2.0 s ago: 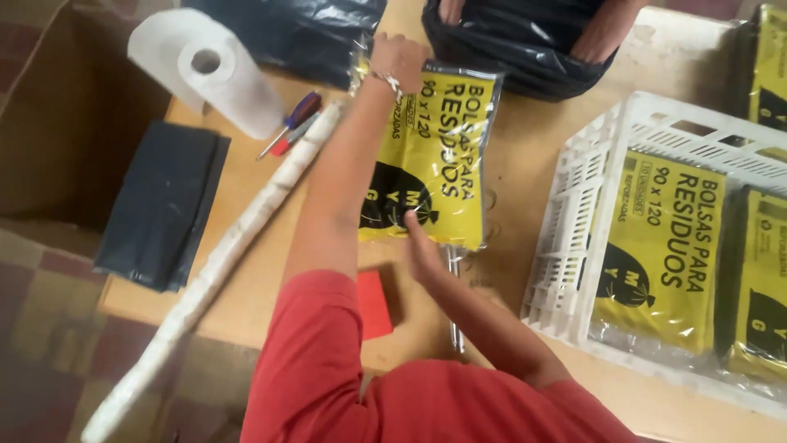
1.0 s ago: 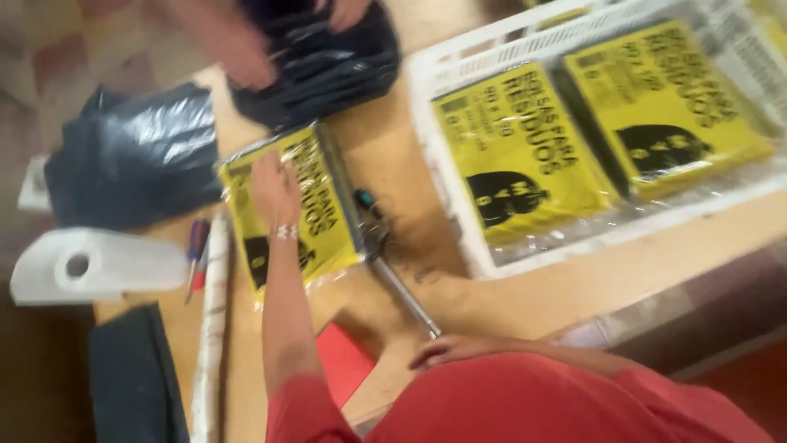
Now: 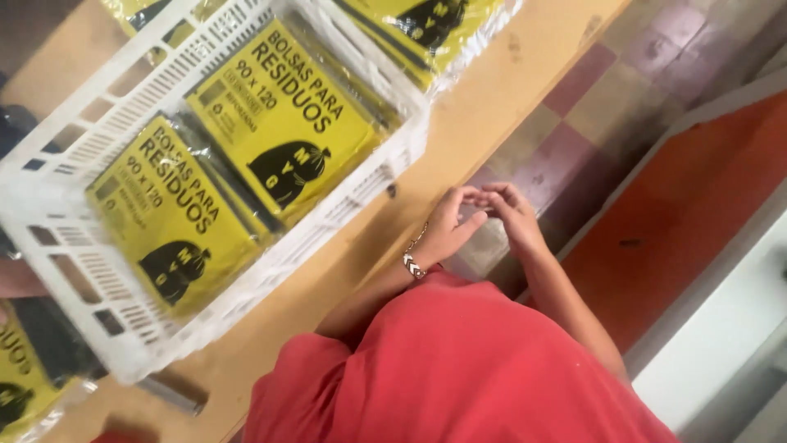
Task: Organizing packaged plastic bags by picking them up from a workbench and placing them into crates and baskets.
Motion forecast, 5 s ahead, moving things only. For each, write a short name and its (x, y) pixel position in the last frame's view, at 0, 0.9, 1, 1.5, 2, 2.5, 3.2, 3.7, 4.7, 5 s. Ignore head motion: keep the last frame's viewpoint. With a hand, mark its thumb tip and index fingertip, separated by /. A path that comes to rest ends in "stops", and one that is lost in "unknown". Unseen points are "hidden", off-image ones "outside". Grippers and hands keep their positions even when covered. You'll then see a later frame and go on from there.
stack of yellow trash bag packs: (424, 27) outside outside outside outside outside (463, 0) outside outside (486, 10)
left hand: (485, 214)/(478, 193) (520, 59)/(475, 39) (507, 58)/(459, 42) (412, 62)/(389, 101) (502, 82)/(489, 121) (408, 9)/(382, 4) (401, 33)/(390, 23) (412, 26)/(399, 2) (419, 5)/(391, 6) (415, 8)/outside
right hand: (488, 192)/(483, 185) outside outside outside outside/(521, 4) (551, 19)/(560, 24) (526, 77)/(549, 95) (524, 74)/(540, 91) (545, 3)/(523, 49) (531, 15)/(511, 45)

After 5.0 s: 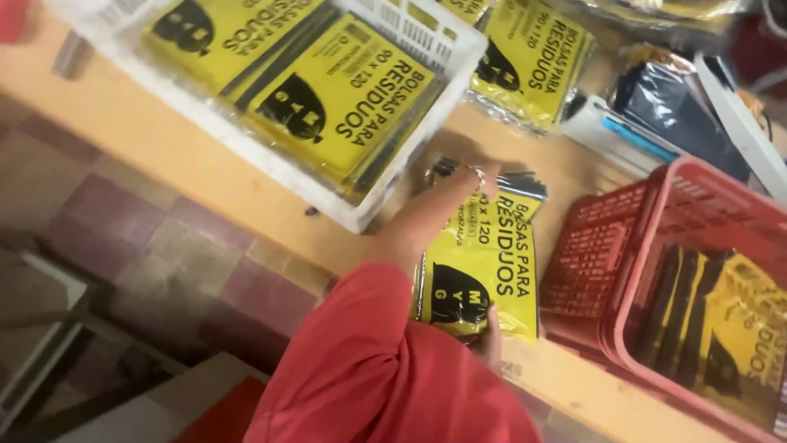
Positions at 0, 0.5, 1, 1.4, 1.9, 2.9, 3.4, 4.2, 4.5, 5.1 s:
stack of yellow trash bag packs: (482, 256) (548, 299) (259, 146) outside outside outside outside stops
yellow trash bag pack: (342, 101) (342, 101) hidden hidden hidden hidden hidden (348, 91) (338, 86) (423, 215)
left hand: (489, 199)/(495, 185) (508, 278)/(523, 259) outside outside outside outside outside (293, 123)/(294, 122) (302, 86)/(296, 88) (304, 127)/(304, 81)
right hand: (494, 301)/(471, 293) (547, 325)/(545, 307) (415, 250)/(420, 221) outside outside outside outside (237, 180)/(242, 170) (308, 99)/(302, 118) (424, 237)/(437, 222)

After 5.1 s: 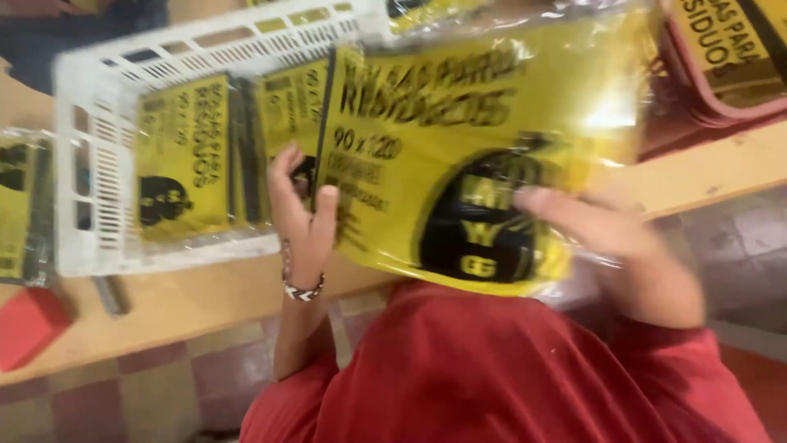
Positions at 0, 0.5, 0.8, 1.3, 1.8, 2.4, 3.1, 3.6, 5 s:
yellow trash bag pack: (480, 154) (573, 180) (526, 168) (523, 173) (523, 173) (523, 173) (523, 173) hidden hidden
yellow trash bag packs: (289, 129) (289, 129) (289, 129) (289, 129) (289, 129) (305, 125) (522, 85) (601, 137) (528, 159)
left hand: (328, 179)/(294, 147) (485, 208)/(482, 195) (491, 213)/(477, 186) (441, 143)/(439, 141) (310, 84)/(312, 69) (307, 89)/(313, 76) (318, 73)/(258, 75) (475, 151)/(469, 154) (344, 87)/(317, 64)
right hand: (509, 166)/(501, 148) (626, 193)/(630, 186) (552, 169)/(583, 130) (497, 203)/(502, 162) (490, 196)/(497, 152) (490, 199)/(498, 156) (581, 97)/(587, 76) (721, 89)/(703, 103) (495, 185)/(506, 161)

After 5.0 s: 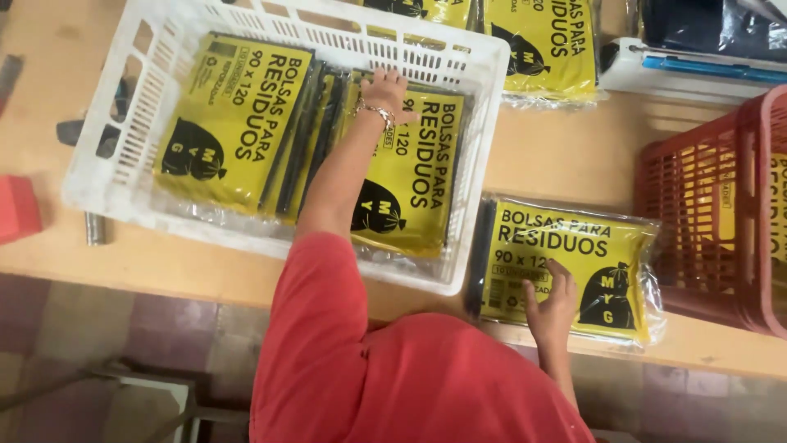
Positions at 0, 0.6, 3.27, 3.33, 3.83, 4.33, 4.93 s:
stack of yellow trash bag packs: (400, 166) (399, 172) (721, 281) (725, 286) (656, 294) (590, 262) (578, 256)
left hand: (422, 118)/(404, 80) (416, 115)/(405, 84) (633, 278)/(621, 258) (595, 272)/(560, 247) (522, 303)/(530, 303) (508, 279)/(491, 272) (504, 269)/(499, 255)
right hand: (528, 280)/(547, 264) (521, 273)/(536, 258) outside outside outside (692, 259)/(694, 260) (649, 273)/(661, 274)

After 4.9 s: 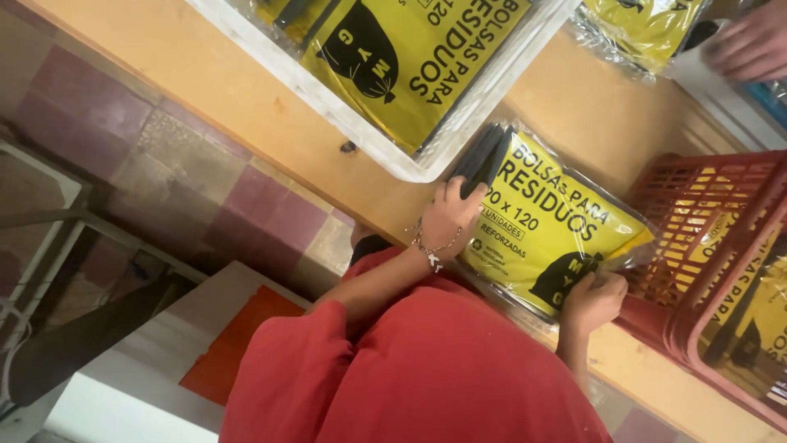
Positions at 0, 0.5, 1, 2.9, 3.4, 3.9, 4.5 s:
stack of yellow trash bag packs: (547, 228) (547, 227) (548, 227) (523, 245) (456, 272) (11, 114) outside
left hand: (479, 202)/(482, 185) (467, 206)/(467, 175) (472, 202)/(472, 181) (467, 224)/(443, 194) (394, 279)/(418, 210) outside outside
right hand: (593, 273)/(604, 277) (603, 285)/(597, 286) (589, 289)/(590, 283) unknown

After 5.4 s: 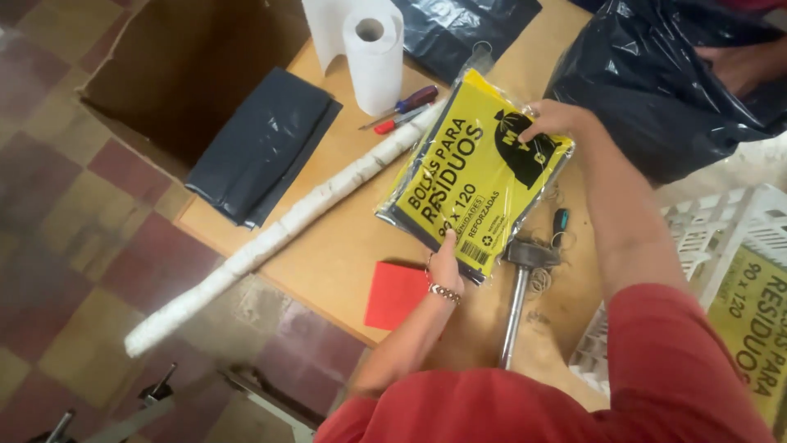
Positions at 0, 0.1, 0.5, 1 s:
left hand: (459, 201)/(443, 231) (457, 203)/(441, 232) (449, 224)/(438, 238) (423, 226)/(429, 236)
right hand: (509, 145)/(516, 117) (504, 149)/(514, 115) (467, 183)/(479, 121) (476, 181)/(491, 127)

